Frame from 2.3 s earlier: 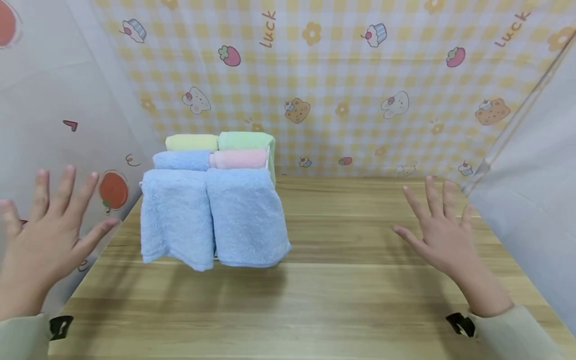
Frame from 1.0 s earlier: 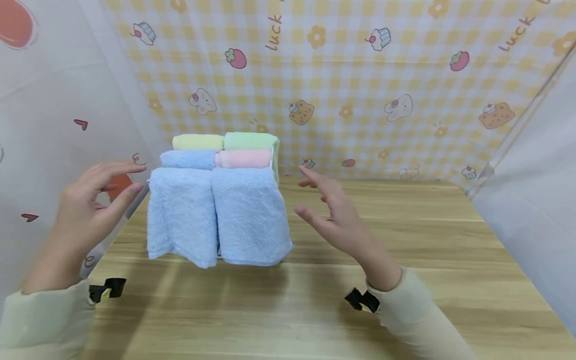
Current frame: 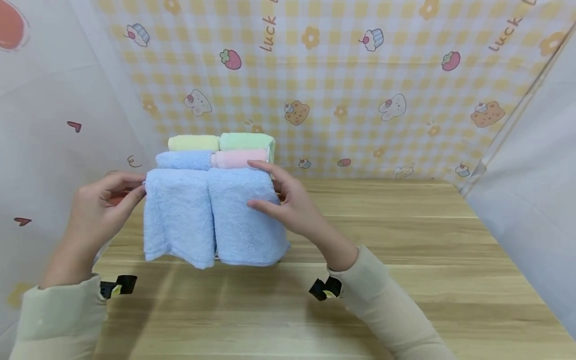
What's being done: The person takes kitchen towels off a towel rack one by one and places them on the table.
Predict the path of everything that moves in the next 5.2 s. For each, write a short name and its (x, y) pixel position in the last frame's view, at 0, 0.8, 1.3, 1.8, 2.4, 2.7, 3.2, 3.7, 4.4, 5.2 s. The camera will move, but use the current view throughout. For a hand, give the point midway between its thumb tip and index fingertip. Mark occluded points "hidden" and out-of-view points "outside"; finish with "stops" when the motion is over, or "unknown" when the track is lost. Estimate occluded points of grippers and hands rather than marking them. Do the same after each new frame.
smooth light blue towel: (247, 216) (249, 213) (253, 198) (256, 170) (269, 158) (276, 153) (327, 132) (354, 150) (335, 187) (314, 199)
right hand: (245, 183) (248, 183) (261, 164) (279, 146) (297, 133) (309, 128) (359, 114) (374, 127) (338, 164) (315, 173)

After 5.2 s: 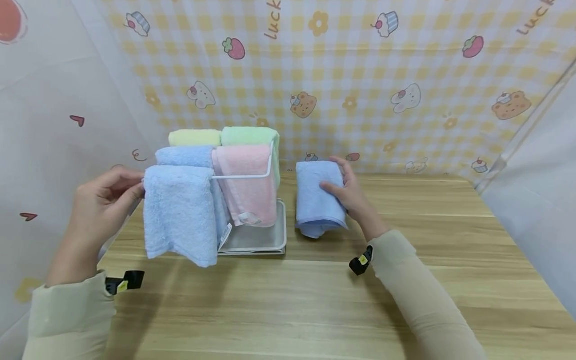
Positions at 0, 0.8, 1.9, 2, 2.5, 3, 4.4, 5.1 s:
right hand: (322, 169) (324, 180) (335, 180) (335, 179) (331, 173) (305, 176) (195, 190) (180, 184)

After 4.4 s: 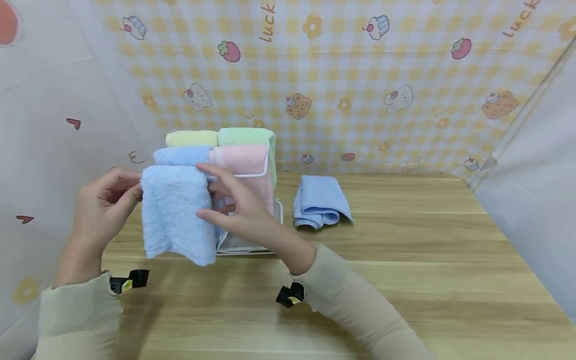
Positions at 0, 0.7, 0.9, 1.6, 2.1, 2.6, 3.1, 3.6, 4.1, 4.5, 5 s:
fluffy light blue towel: (178, 213) (180, 212) (184, 212) (200, 207) (221, 200) (236, 188) (245, 172) (259, 161) (282, 149) (304, 146) (324, 148)
right hand: (192, 189) (177, 184) (182, 184) (204, 181) (231, 172) (251, 162) (266, 149) (281, 145) (312, 136) (338, 135) (358, 138)

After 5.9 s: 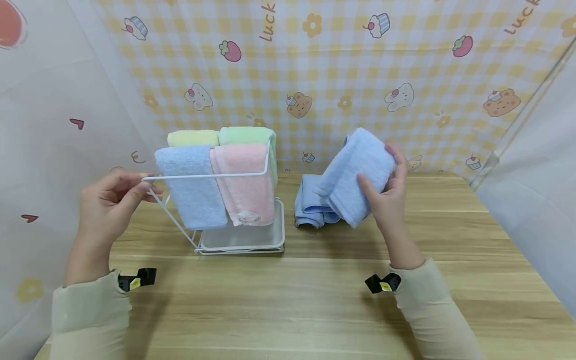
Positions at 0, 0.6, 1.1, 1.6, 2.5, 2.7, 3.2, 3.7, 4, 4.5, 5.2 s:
fluffy light blue towel: (357, 177) (366, 189) (367, 189) (364, 196) (365, 198) (366, 198) (367, 200) (368, 200) (368, 201) (375, 192) (375, 192)
right hand: (372, 159) (375, 170) (375, 168) (362, 175) (361, 175) (363, 176) (361, 179) (364, 180) (360, 182) (348, 182) (316, 162)

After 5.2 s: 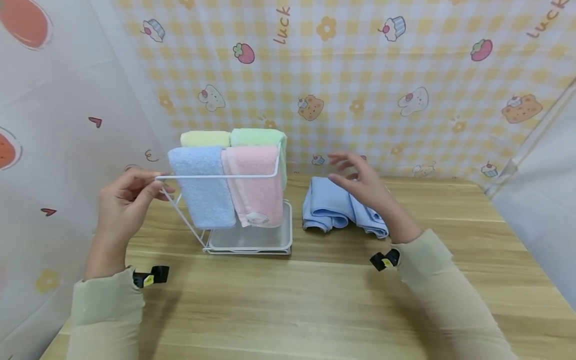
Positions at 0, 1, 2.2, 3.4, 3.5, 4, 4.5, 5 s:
pink towel: (254, 186) (254, 186) (255, 186) (251, 171) (251, 169) (255, 155) (259, 146) (263, 143)
right hand: (326, 165) (250, 151) (247, 156) (252, 136) (253, 135) (266, 121) (277, 114) (285, 113)

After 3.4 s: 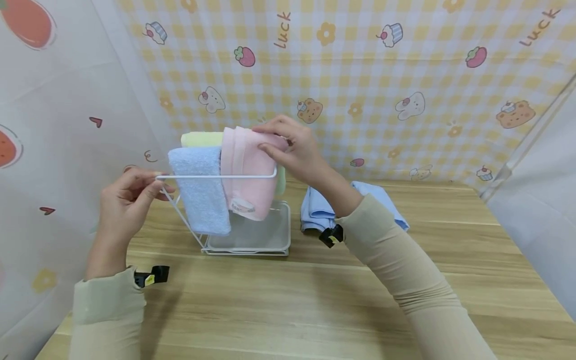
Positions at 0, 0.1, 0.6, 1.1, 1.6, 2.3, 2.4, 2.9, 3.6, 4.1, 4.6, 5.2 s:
pink towel: (251, 172) (251, 169) (255, 156) (259, 147) (263, 144) (274, 128) (280, 120) (294, 118) (332, 123) (368, 148) (417, 181) (444, 218)
right hand: (253, 137) (253, 136) (266, 123) (278, 116) (286, 115) (311, 103) (318, 100) (335, 99) (374, 102) (402, 124) (439, 147) (446, 178)

